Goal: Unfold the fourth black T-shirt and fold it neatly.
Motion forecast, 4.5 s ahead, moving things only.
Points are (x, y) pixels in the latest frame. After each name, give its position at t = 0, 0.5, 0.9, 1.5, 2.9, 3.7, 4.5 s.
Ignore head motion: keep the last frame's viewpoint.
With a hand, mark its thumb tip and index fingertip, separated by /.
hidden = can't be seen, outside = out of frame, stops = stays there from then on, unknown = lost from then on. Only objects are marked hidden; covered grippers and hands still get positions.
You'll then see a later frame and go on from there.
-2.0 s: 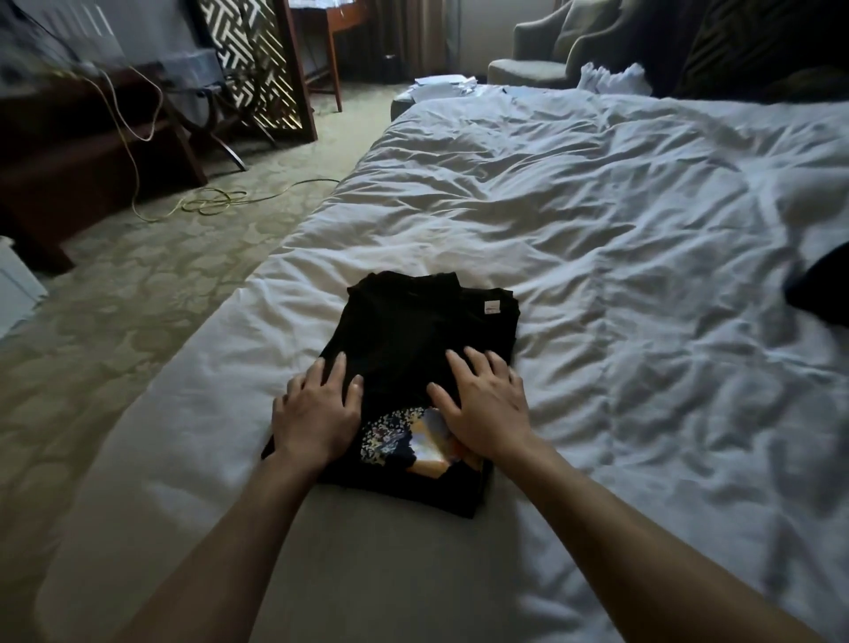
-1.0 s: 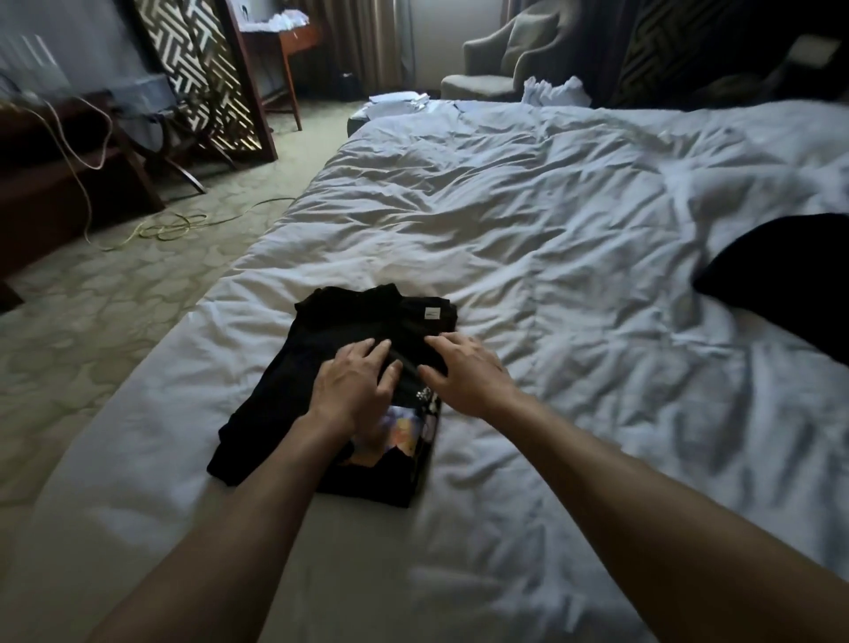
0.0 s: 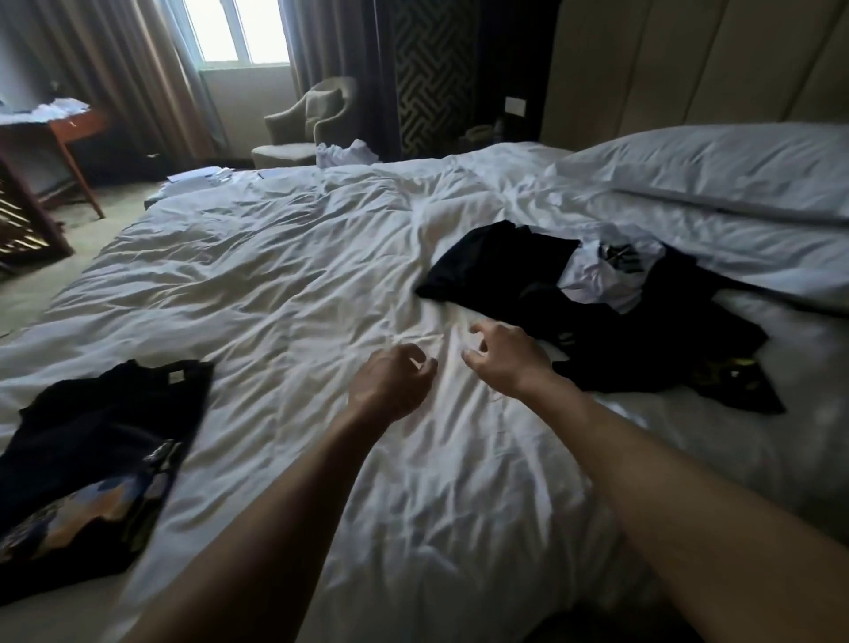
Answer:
black T-shirt with small white chest print: (608, 345) (616, 338) (581, 344) (445, 423) (289, 425) (296, 372) (261, 239)
left hand: (434, 357)/(428, 360) (518, 362)/(513, 369) (479, 364)/(483, 373) (330, 443)/(346, 449) (282, 409)/(281, 387) (278, 330)/(269, 319) (218, 190)/(242, 193)
right hand: (462, 349)/(469, 330) (564, 377)/(583, 351) (481, 371)/(494, 376) (361, 465)/(345, 432) (288, 308)/(277, 332) (299, 305)/(295, 316) (282, 228)/(294, 251)

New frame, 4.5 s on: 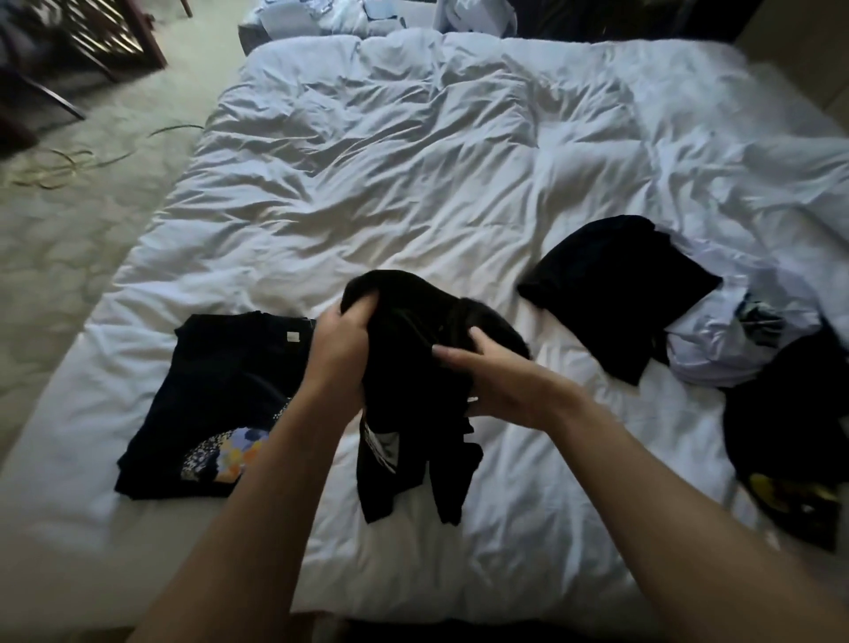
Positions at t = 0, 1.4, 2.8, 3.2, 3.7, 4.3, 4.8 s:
black T-shirt with small white chest print: (414, 378) (388, 305) (430, 369) (440, 363) (381, 291) (384, 323) (412, 272)
left hand: (376, 289)/(397, 295) (358, 155)/(384, 179) (413, 173)/(418, 189) (462, 221)/(445, 242) (354, 127)/(338, 93) (395, 120)/(391, 114) (376, 270)/(386, 256)
right hand: (431, 350)/(430, 339) (363, 320)/(416, 316) (508, 246)/(491, 223) (449, 213)/(448, 167) (474, 246)/(471, 259) (401, 162)/(353, 75) (491, 77)/(502, 61)

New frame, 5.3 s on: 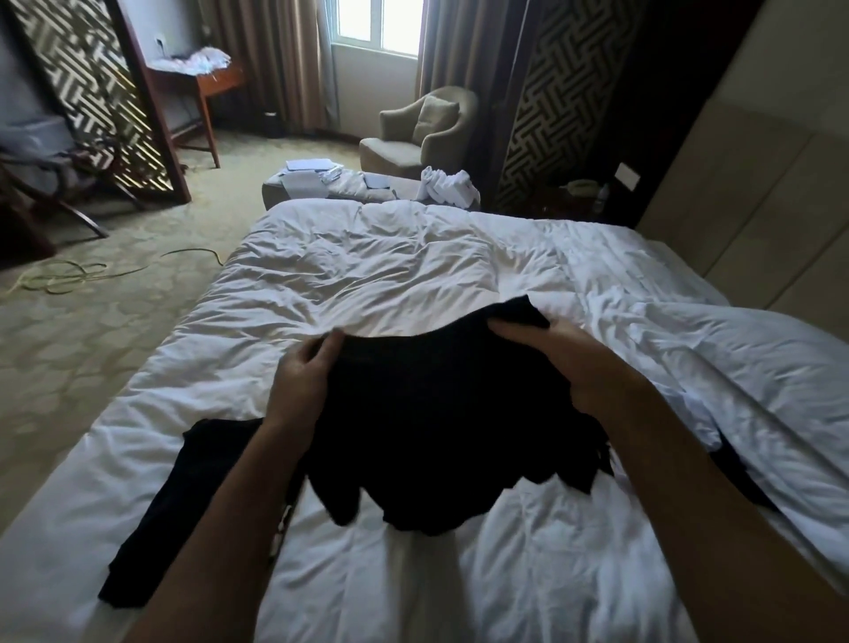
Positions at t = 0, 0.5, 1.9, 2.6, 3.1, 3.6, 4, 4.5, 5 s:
black T-shirt with small white chest print: (438, 418) (410, 453) (422, 414) (427, 423) (428, 426) (424, 414) (424, 427) (422, 421) (427, 412)
left hand: (343, 333)/(353, 346) (330, 319)/(343, 324) (381, 311)/(383, 313) (410, 413)/(388, 397) (433, 397)/(431, 391) (403, 387)/(397, 382) (425, 401)/(426, 401) (405, 400)/(402, 411) (424, 366)/(422, 372)
right hand: (495, 327)/(482, 330) (555, 304)/(532, 317) (465, 337)/(462, 337) (462, 402)/(488, 400) (467, 407)/(491, 405) (451, 366)/(442, 372) (448, 391)/(460, 398) (455, 380)/(461, 385) (456, 331)/(466, 338)

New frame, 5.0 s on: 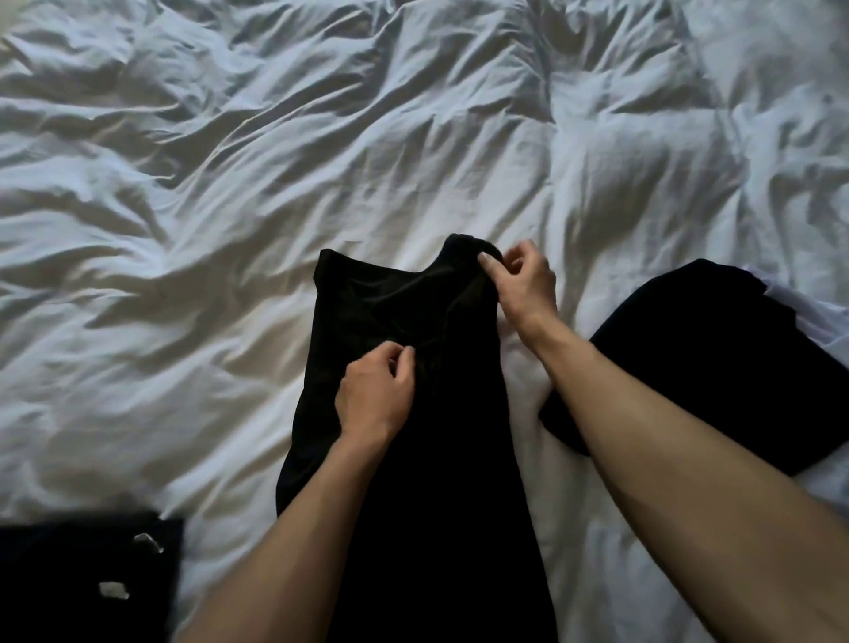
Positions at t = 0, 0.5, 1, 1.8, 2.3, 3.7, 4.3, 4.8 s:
black T-shirt with small white chest print: (418, 457) (402, 466) (406, 476) (388, 486) (372, 516) (377, 565) (382, 554) (367, 517)
left hand: (407, 345)/(403, 351) (312, 305)/(317, 323) (310, 384)/(303, 371) (272, 339)/(278, 329) (288, 483)/(251, 471) outside outside (419, 394)/(439, 417)
right hand: (476, 252)/(497, 265) (490, 326)/(498, 360) (527, 354)/(511, 371) (455, 339)/(464, 340) (355, 416)/(384, 386) (277, 566)/(283, 535) (453, 463)/(499, 444) (422, 455)/(415, 420)

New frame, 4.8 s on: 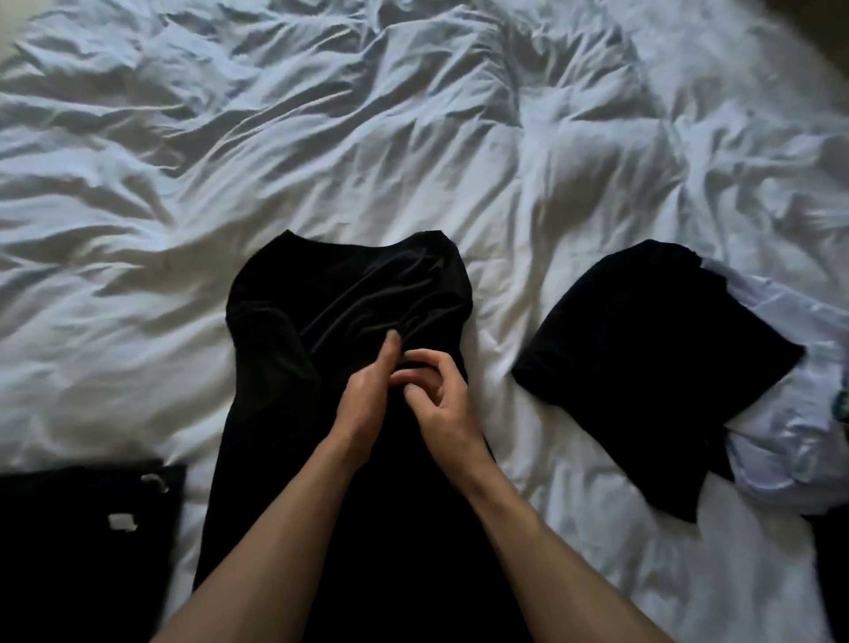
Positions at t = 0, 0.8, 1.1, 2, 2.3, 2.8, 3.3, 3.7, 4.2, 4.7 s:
black T-shirt with small white chest print: (358, 444) (363, 420) (361, 404) (369, 409) (370, 407) (361, 409) (362, 415) (359, 408) (364, 406) (371, 406)
left hand: (404, 333)/(422, 364) (288, 296)/(283, 292) (292, 256)/(277, 258) (322, 342)/(312, 316) (320, 361)/(327, 331) (285, 329)/(291, 325) (264, 382)/(255, 374) (264, 394)/(262, 377) (322, 393)/(280, 344) (296, 275)/(285, 271)
right hand: (407, 391)/(400, 362) (470, 304)/(474, 314) (419, 243)/(429, 247) (403, 349)/(410, 312) (416, 340)/(431, 304) (334, 357)/(345, 343) (289, 317)/(278, 327) (321, 309)/(316, 296) (328, 340)/(352, 316) (331, 362)/(372, 332)

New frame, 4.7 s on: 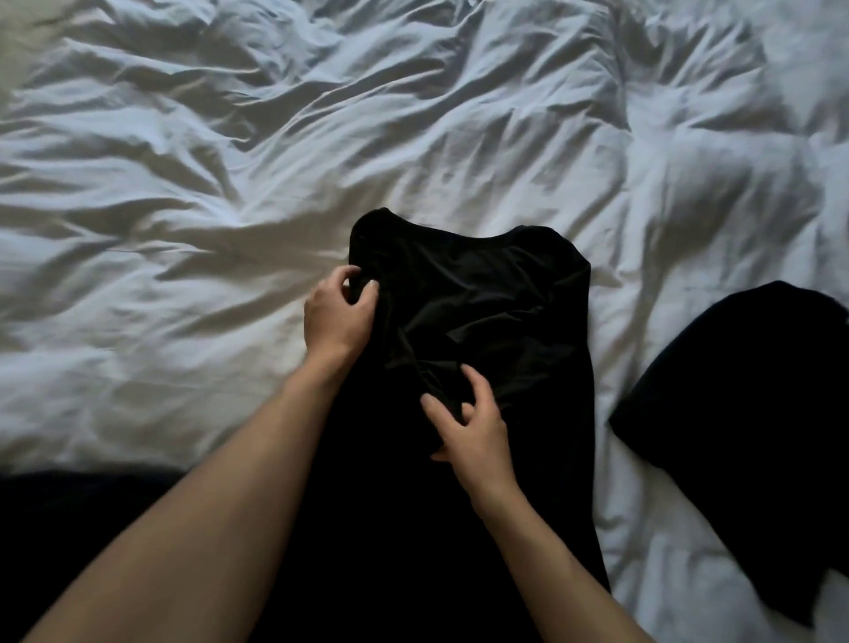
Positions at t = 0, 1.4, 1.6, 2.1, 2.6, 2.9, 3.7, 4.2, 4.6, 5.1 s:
black T-shirt with small white chest print: (451, 444) (453, 447) (454, 442) (448, 434) (449, 435) (449, 447) (445, 411) (452, 393) (458, 394) (460, 409)
left hand: (377, 281)/(362, 273) (381, 338)/(338, 317) (393, 273)/(369, 260) (372, 272)/(347, 262) (487, 434)/(470, 358) (434, 426)/(423, 356) (375, 227)/(347, 237) (384, 196)/(391, 196) (406, 263)/(414, 258) (365, 358)/(349, 374)
right hand: (417, 393)/(458, 358) (511, 352)/(537, 354) (539, 307)/(578, 314) (557, 295)/(583, 300) (500, 404)/(512, 358) (498, 409)/(501, 378) (553, 249)/(587, 241) (578, 241)/(577, 248) (495, 311)/(500, 283) (458, 346)/(464, 329)

